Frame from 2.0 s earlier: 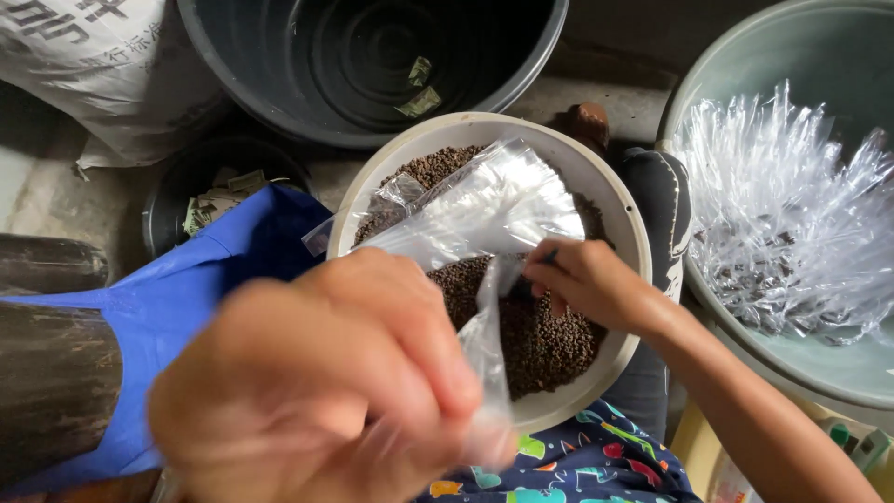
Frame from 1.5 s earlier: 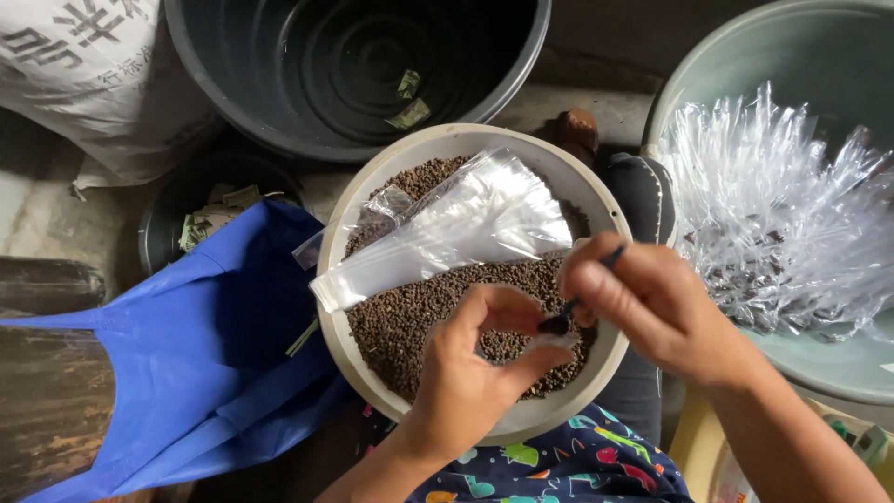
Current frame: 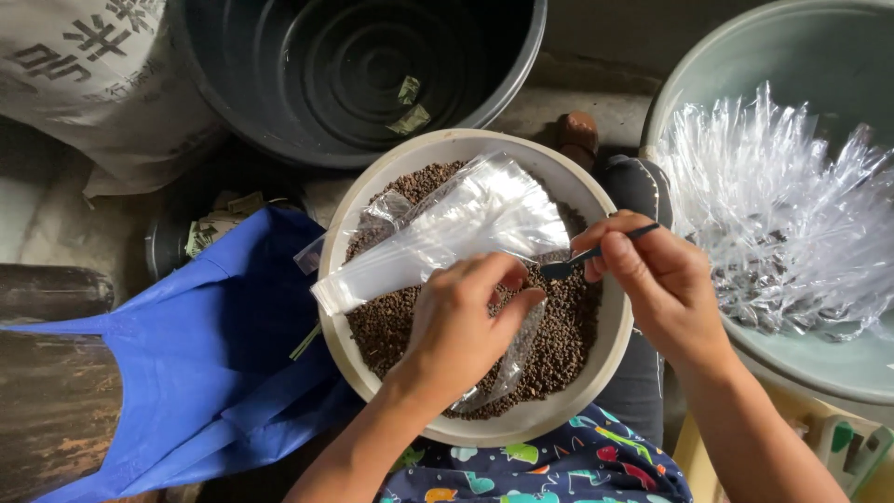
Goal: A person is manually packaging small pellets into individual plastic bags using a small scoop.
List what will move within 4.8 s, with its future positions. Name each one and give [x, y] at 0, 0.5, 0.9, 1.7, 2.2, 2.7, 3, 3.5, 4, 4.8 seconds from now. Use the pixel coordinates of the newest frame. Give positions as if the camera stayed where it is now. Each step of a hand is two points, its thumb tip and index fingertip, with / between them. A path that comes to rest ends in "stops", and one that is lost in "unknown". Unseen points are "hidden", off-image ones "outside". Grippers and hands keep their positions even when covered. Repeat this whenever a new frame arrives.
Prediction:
small blue scoop: [590, 254] [544, 312] [538, 281] [576, 277] [585, 287] [594, 296] [584, 277] [570, 251] [572, 293] [756, 245]
small clear plastic bag: [511, 352] [491, 328] [481, 282] [517, 347] [493, 305] [541, 284] [545, 269] [526, 279] [526, 313] hidden
left hand: [538, 296]/[524, 278] [521, 258]/[529, 242] [530, 293]/[521, 264] [548, 363]/[519, 330] [552, 310]/[500, 282] [539, 288]/[556, 252] [494, 258]/[502, 251] [499, 270]/[521, 275] [525, 305]/[527, 294] [539, 266]/[547, 252]
right hand: [609, 244]/[581, 243] [561, 283]/[541, 245] [514, 306]/[494, 286] [583, 238]/[563, 266] [515, 328]/[503, 297] [555, 309]/[558, 262] [609, 284]/[606, 284] [534, 250]/[551, 251] [537, 307]/[536, 316] [736, 246]/[760, 230]

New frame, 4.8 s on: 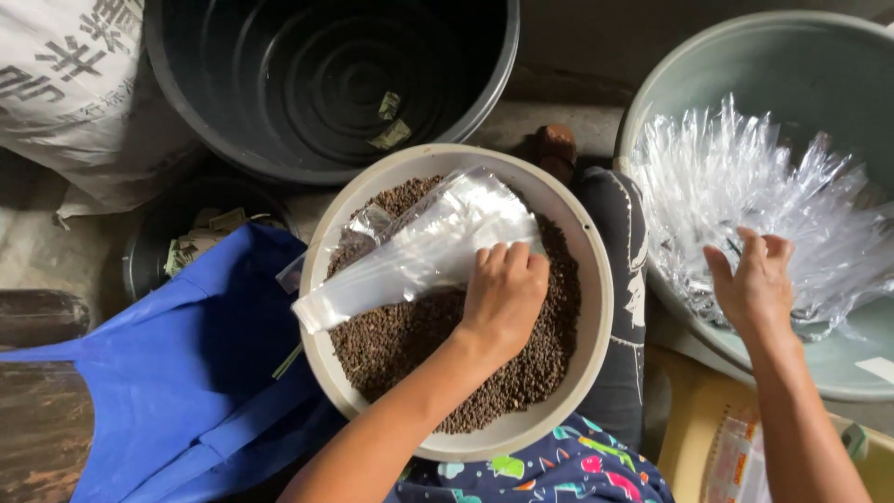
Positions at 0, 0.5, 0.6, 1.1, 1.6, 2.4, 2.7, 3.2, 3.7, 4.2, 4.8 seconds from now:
small blue scoop: [733, 249] [554, 278] [502, 287] [522, 286] [532, 304] [550, 337] [542, 285] [596, 280] [645, 275] [689, 271] [466, 307]
small clear plastic bag: hidden hidden [519, 375] [446, 370] [465, 315] [483, 328] [495, 304] [497, 319] [585, 223] hidden hidden
small clear plastic bag: hidden hidden hidden hidden hidden hidden hidden hidden hidden [535, 251] [406, 422]
left hand: [525, 275]/[532, 261] [538, 329]/[545, 312] [514, 389]/[496, 372] [490, 386]/[456, 373] [521, 321]/[470, 282] [475, 305]/[483, 271] [487, 296]/[494, 295] [508, 338]/[512, 313] [507, 185]/[513, 190] [532, 254]/[540, 252] [453, 408]/[374, 380]
right hand: [715, 250]/[737, 233] [505, 325]/[482, 289] [493, 323]/[471, 305] [527, 251]/[514, 280] [491, 347]/[474, 328] [510, 342]/[498, 330] [504, 291]/[518, 289] [521, 314]/[512, 297] [651, 289]/[644, 281] [712, 237]/[676, 245] [464, 319]/[461, 328]

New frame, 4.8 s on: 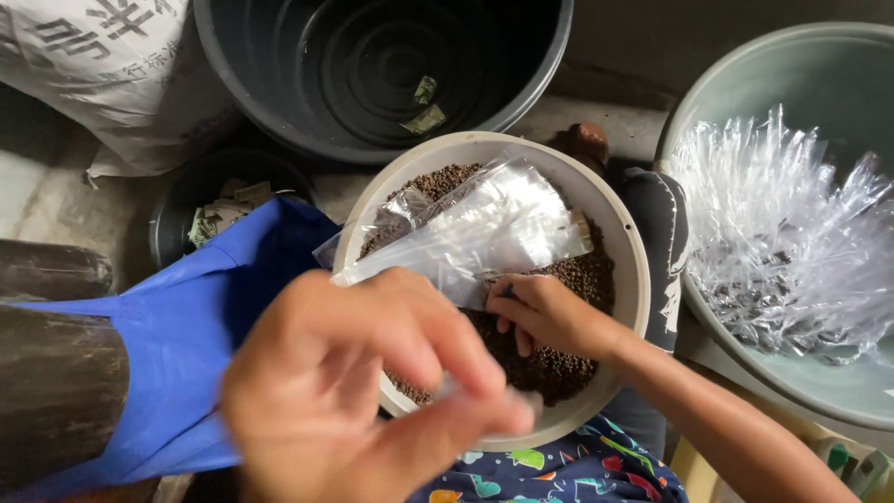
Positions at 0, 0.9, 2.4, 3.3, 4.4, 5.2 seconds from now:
small blue scoop: [503, 291] hidden hidden [744, 280] [635, 268] [573, 388]
small clear plastic bag: [482, 391] [515, 309] [554, 296] hidden hidden hidden
small clear plastic bag: hidden hidden hidden [585, 252] [529, 335] [518, 329]
left hand: [525, 382]/[456, 345] [603, 331]/[569, 268] [566, 317]/[560, 295] [584, 243]/[595, 237] [558, 339]/[534, 301] [500, 253]/[505, 232]
right hand: [500, 303]/[495, 312] [534, 329]/[528, 309] [570, 304]/[563, 280] [776, 245]/[731, 249] [630, 265]/[600, 278] [543, 362]/[529, 342]

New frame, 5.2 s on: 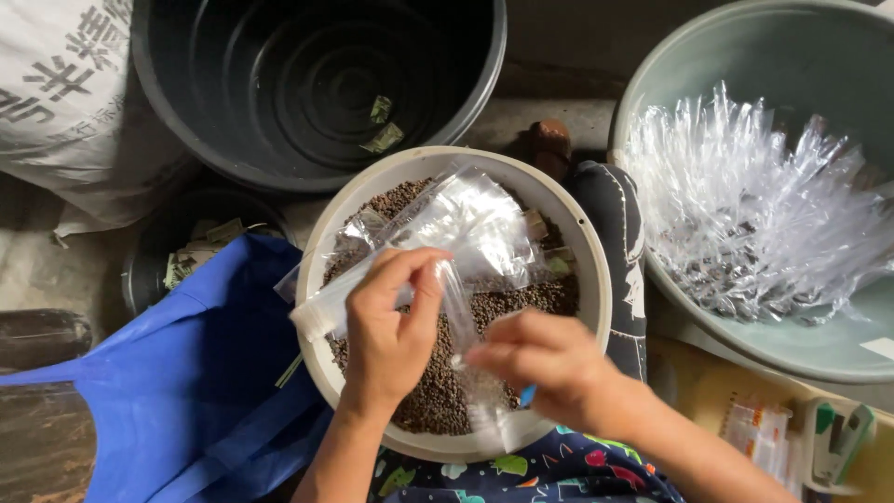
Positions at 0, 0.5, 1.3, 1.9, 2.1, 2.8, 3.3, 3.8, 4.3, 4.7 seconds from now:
small blue scoop: [527, 395] [532, 293] [638, 271] [705, 257] [550, 296] [518, 285] [528, 283] [538, 282] [548, 280] [598, 267]
small clear plastic bag: [468, 342] [485, 299] [440, 285] hidden hidden hidden hidden hidden hidden hidden
small clear plastic bag: hidden hidden hidden hidden [505, 262] [457, 382] [468, 320] [498, 284] [508, 293] [498, 348]
left hand: [444, 269]/[447, 249] [477, 300]/[482, 295] [388, 228]/[392, 221] [541, 263]/[549, 272] [547, 266]/[540, 268] [492, 391]/[463, 380] [512, 335]/[456, 305] [463, 271]/[463, 275] [499, 308]/[508, 310] [492, 329]/[490, 319]
right hand: [497, 372]/[480, 355] [499, 294]/[502, 290] [504, 347]/[501, 350] [719, 224]/[683, 235] [578, 270]/[555, 244] [519, 256]/[508, 280] [482, 333]/[473, 318] [559, 326]/[544, 319] [511, 285]/[530, 279] [530, 330]/[525, 347]

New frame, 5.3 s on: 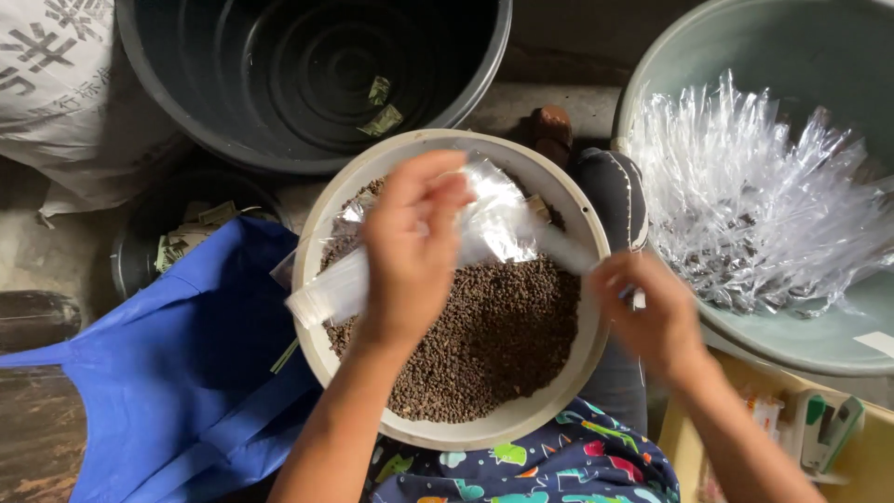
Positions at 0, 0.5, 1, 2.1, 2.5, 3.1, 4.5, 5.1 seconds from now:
small blue scoop: [675, 247] [724, 236] [460, 293] [510, 284] hidden hidden hidden hidden
small clear plastic bag: hidden [536, 253] [506, 272] [451, 385] [470, 365] [532, 268] [434, 286] hidden
left hand: [461, 186]/[471, 181] [541, 250]/[543, 252] [516, 271]/[518, 269] [495, 388]/[448, 375] [509, 323]/[466, 276] [476, 293]/[481, 297] [377, 222]/[388, 221] [527, 249]/[530, 260]
right hand: [601, 284]/[600, 290] [724, 215]/[687, 219] [482, 299]/[467, 295] [513, 251]/[503, 282] [548, 304]/[522, 290] [603, 272]/[599, 269] [509, 351]/[506, 354] [739, 222]/[705, 226]

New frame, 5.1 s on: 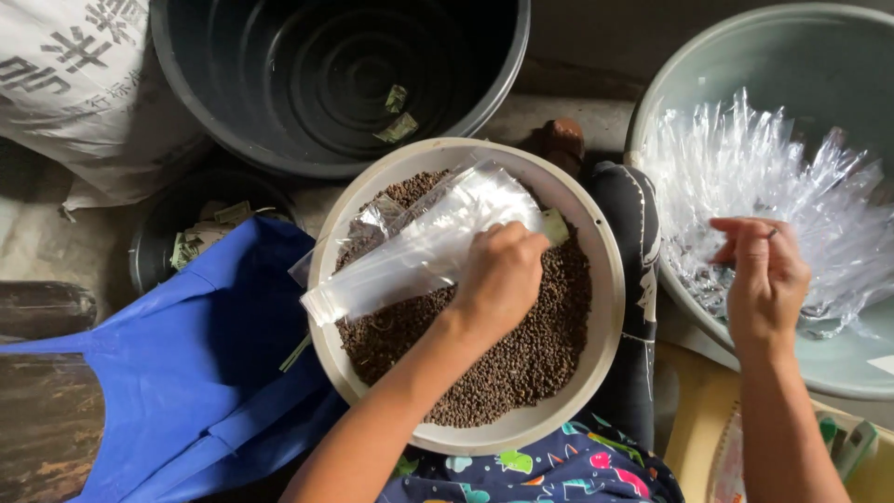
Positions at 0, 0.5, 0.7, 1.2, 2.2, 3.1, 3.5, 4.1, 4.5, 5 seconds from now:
small blue scoop: hidden [450, 335] [484, 280] [529, 284] hidden [566, 304] [653, 279] [742, 254] [547, 302] [476, 306]
small clear plastic bag: hidden hidden [432, 357] [479, 387] [519, 285] [507, 316] [471, 287] hidden hidden hidden
small clear plastic bag: hidden hidden hidden hidden hidden hidden hidden hidden [508, 266] [419, 383]
left hand: [535, 251]/[537, 263] [536, 329]/[540, 308] [473, 431]/[408, 400] [501, 386]/[472, 370] [467, 292]/[471, 287] [496, 323]/[488, 310] [445, 257]/[451, 259] [542, 239]/[549, 239] [544, 265]/[547, 262] [464, 415]/[371, 374]
right hand: [749, 228]/[714, 232] [495, 311]/[469, 258] [474, 304]/[462, 299] [529, 256]/[516, 282] [583, 300]/[576, 305] [531, 321]/[520, 326] [502, 329]/[493, 334] [722, 246]/[747, 221] [571, 277]/[550, 254] [473, 302]/[473, 321]

